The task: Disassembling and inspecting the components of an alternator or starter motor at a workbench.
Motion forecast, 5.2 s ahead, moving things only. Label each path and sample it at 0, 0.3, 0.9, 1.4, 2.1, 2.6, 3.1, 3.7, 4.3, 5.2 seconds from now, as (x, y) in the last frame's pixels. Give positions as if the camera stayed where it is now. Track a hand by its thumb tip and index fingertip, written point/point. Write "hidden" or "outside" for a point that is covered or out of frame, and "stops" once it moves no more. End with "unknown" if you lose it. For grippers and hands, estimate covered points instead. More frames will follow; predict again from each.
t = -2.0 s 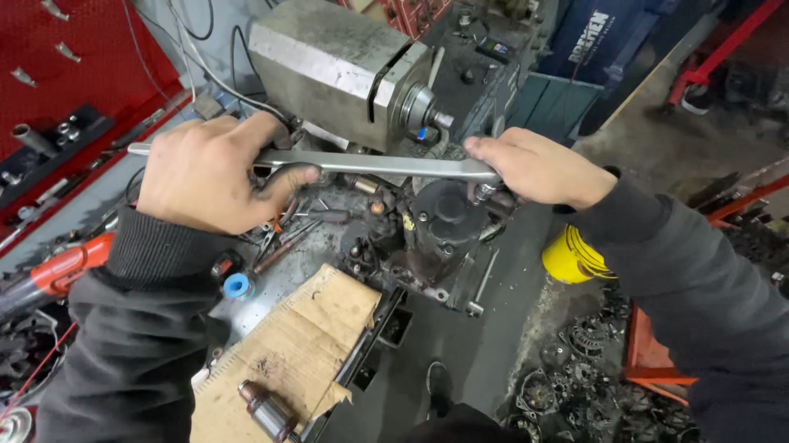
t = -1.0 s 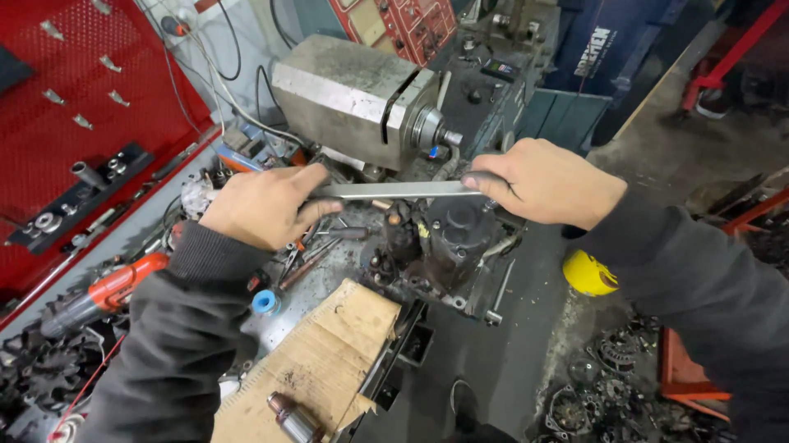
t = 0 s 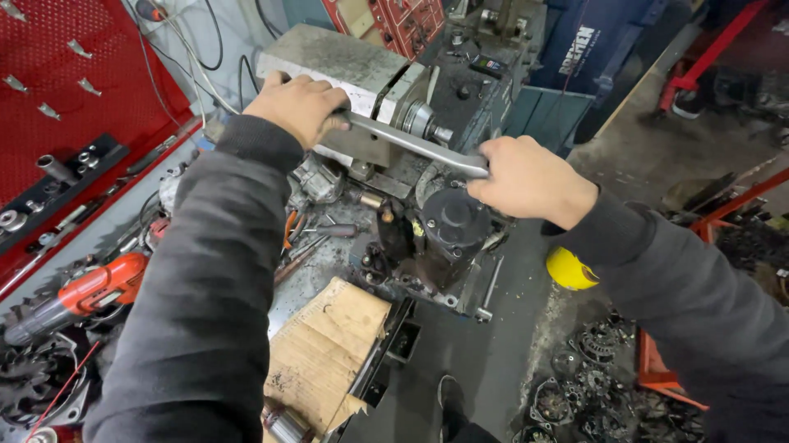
long steel breaker bar: (376, 128) (365, 143) (348, 181) (423, 337) (603, 352) (347, 315) (283, 223) (295, 191) (327, 348) (606, 316)
small chrome socket: hidden hidden hidden hidden (511, 212) hidden hidden hidden hidden (439, 225)
left hand: (348, 122)/(335, 103) (333, 143)/(319, 123) (322, 191)/(294, 181) (414, 412)/(380, 369) (657, 421)/(660, 421) (329, 370)/(311, 367) (241, 249)/(215, 245) (251, 201)/(231, 183) (327, 401)/(296, 426) (679, 340)/(684, 347)
right hand: (479, 189)/(491, 184) (470, 190)/(491, 185) (472, 196)/(480, 189) (492, 213)/(490, 200) (518, 217)/(503, 205) (473, 231)/(476, 206) (430, 218)/(438, 201) (420, 217)/(443, 206) (414, 223)/(422, 208) (450, 237)/(422, 213)

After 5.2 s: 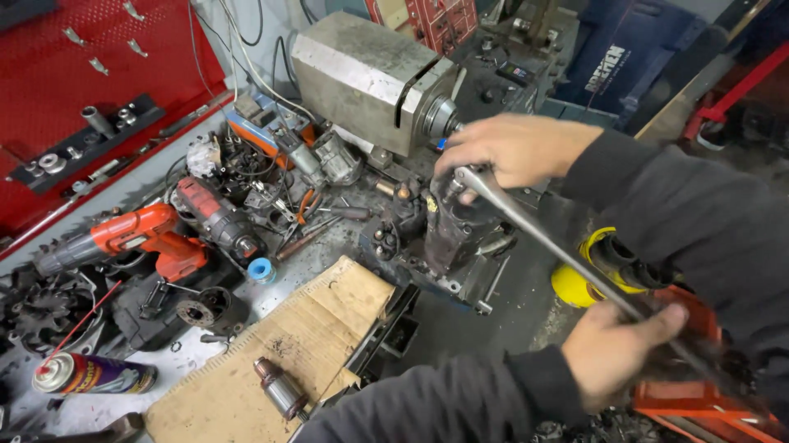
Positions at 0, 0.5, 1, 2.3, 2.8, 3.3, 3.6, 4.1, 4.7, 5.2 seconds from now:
long steel breaker bar: (604, 285) (431, 281) (341, 354) hidden hidden (336, 437) (334, 433) outside (175, 401) (207, 367)
small chrome socket: (459, 188) (424, 230) (370, 295) (340, 278) (458, 162) (448, 169) (445, 173) (423, 169) (410, 170) (451, 159)
left hand: (670, 317)/(675, 326) (455, 313)/(455, 322) (366, 316)/(376, 360) unknown
right hand: (467, 200)/(444, 176) (464, 184)/(451, 154) (394, 266)/(366, 258) (333, 276)/(333, 279) (441, 183)/(451, 145) (438, 186)/(452, 159) (441, 172)/(457, 157) (432, 181)/(415, 160) (419, 176)/(405, 162) (451, 161)/(450, 150)

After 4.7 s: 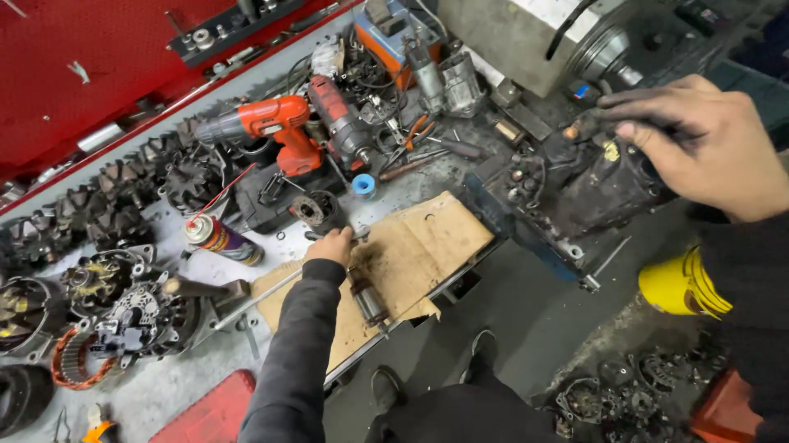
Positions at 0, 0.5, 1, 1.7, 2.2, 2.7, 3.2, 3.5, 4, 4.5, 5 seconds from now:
long steel breaker bar: (279, 285) (320, 267) (340, 225) stops
small chrome socket: (613, 127) (681, 125) (678, 137) (659, 136) (649, 136) (639, 130) (665, 124) (684, 117) (672, 132) (680, 124) (675, 123)
small motor armature: (367, 299) (367, 299) (367, 299) (360, 291) (402, 221) (430, 165) (419, 194) stops
left hand: (347, 247)/(345, 238) (394, 226)/(385, 219) (642, 156)/(641, 131) (376, 294)/(355, 315) (407, 216)/(387, 231) (430, 159)/(412, 168) (633, 154)/(648, 97) (657, 144)/(667, 121) (651, 156)/(681, 83) (649, 168)/(672, 95) (657, 170)/(673, 95)
right hand: (622, 136)/(610, 116) (681, 128)/(685, 113) (687, 148)/(690, 136) (663, 154)/(666, 141) (652, 159)/(652, 144) (641, 151)/(639, 133) (694, 146)/(676, 129) (686, 129)/(694, 77) (693, 146)/(678, 121) (670, 156)/(672, 112) (683, 131)/(720, 132)

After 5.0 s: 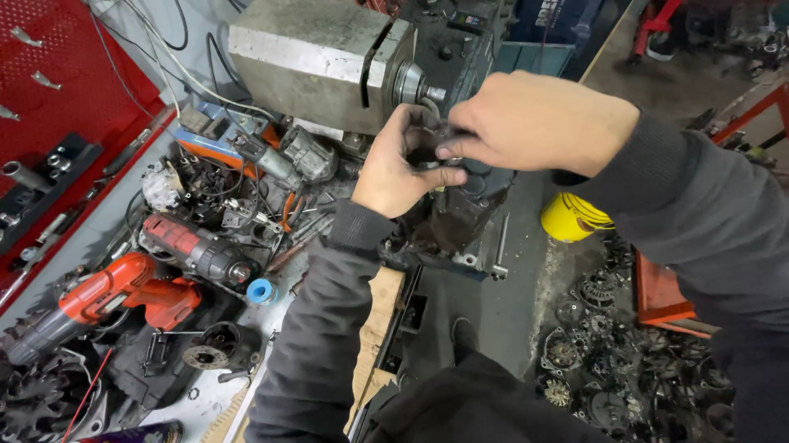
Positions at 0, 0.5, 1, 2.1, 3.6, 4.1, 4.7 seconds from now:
small chrome socket: (446, 145) (462, 153) (461, 158) (502, 117) (507, 142) (498, 154) (500, 140)
left hand: (460, 184)/(433, 121) (457, 180)/(450, 122) (448, 187)/(449, 164) (463, 177)/(444, 165) (499, 159)/(485, 94) (501, 158)/(495, 120) (514, 120)/(500, 108)
right hand: (454, 151)/(481, 138) (480, 158)/(452, 143) (482, 157)/(452, 145) (514, 129)/(530, 128) (514, 153)/(498, 127) (503, 157)/(496, 143) (498, 152)/(506, 127)

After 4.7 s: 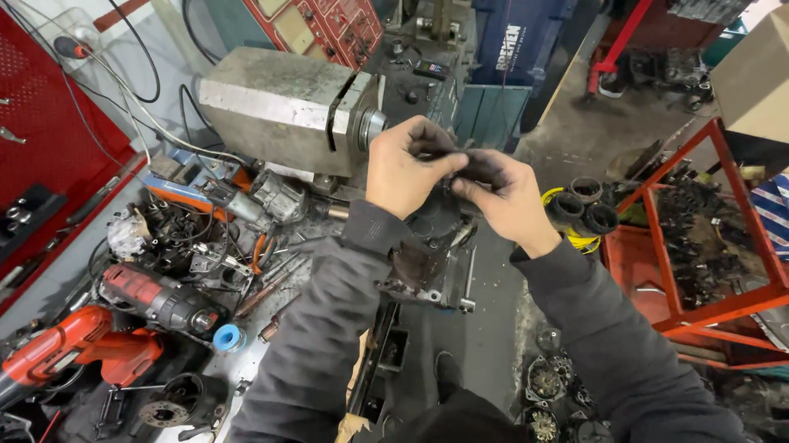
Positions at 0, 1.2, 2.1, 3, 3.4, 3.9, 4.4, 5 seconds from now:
small chrome socket: (454, 175) (452, 169) (457, 167) hidden hidden hidden (455, 158) hidden
left hand: (463, 157)/(448, 147) (460, 163)/(475, 148) (464, 182)/(453, 158) (473, 194)/(443, 133) (471, 196)/(440, 133) (463, 186)/(446, 120) (468, 198)/(446, 125) (458, 201)/(438, 126)
right hand: (452, 186)/(458, 163) (454, 189)/(468, 165) (465, 168)/(464, 163) (450, 172)/(478, 163) (451, 180)/(469, 161) (453, 175)/(465, 168) (453, 176)/(470, 155) (438, 171)/(449, 159)

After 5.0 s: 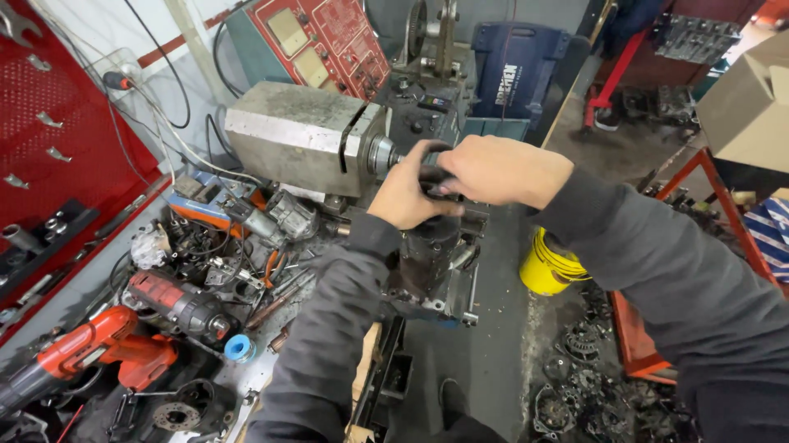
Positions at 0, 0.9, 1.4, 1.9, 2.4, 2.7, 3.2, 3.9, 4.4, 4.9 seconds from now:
small chrome socket: hidden hidden (461, 179) (460, 179) (460, 179) (460, 179) (457, 176) hidden hidden (481, 177)
left hand: (467, 217)/(449, 152) (477, 201)/(464, 146) (471, 204)/(459, 146) (475, 203)/(452, 148) (473, 203)/(450, 151) (465, 205)/(455, 152) (465, 203)/(453, 152) (456, 212)/(445, 205) (459, 203)/(442, 200) (454, 210)/(451, 203)
right hand: (449, 189)/(459, 179) (450, 180)/(459, 177) (458, 181)/(456, 172) (458, 179)/(473, 167) (456, 185)/(472, 178) (463, 191)/(464, 175) (459, 192)/(457, 175) (473, 185)/(456, 196) (465, 175)/(456, 181) (477, 195)/(493, 179)

